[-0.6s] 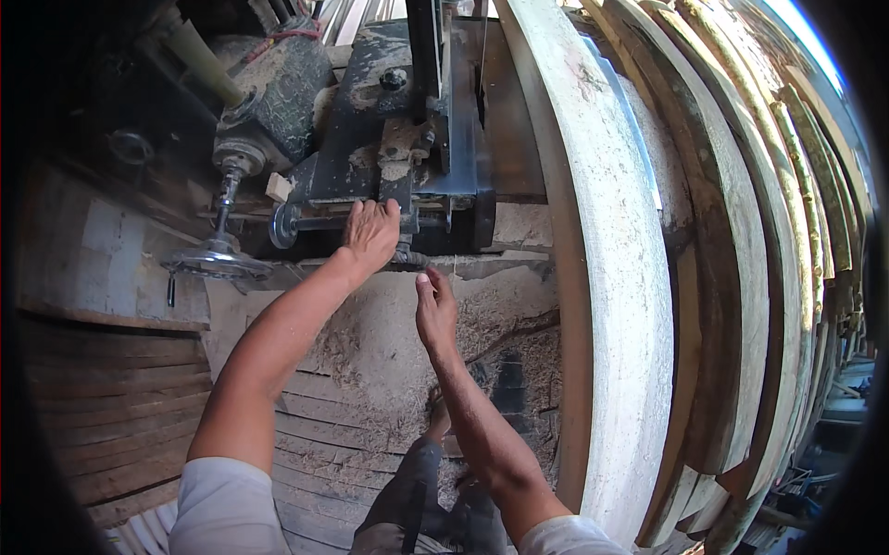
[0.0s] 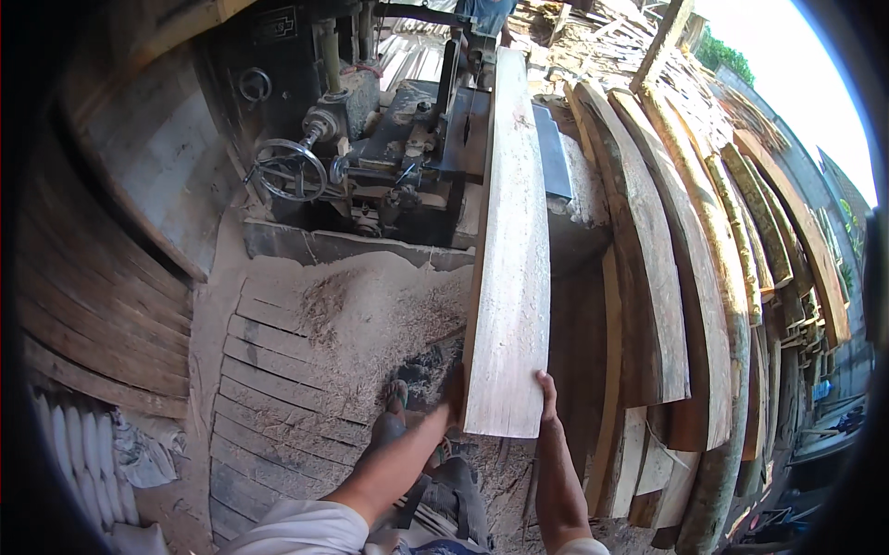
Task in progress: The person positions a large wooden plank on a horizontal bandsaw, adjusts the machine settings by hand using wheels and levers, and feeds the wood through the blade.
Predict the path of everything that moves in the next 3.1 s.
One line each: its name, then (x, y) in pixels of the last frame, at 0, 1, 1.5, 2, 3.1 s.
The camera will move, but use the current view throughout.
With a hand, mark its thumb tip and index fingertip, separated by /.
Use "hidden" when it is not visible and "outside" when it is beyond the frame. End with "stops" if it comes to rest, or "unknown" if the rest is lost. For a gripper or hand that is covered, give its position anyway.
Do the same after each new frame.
large pale wooden plank: (513, 257) (441, 484) (420, 553) (421, 525) (467, 378)
left hand: (468, 370)/(486, 380) outside outside outside outside/(390, 534)
right hand: (547, 378)/(523, 374) outside outside outside (481, 489)/(466, 471)

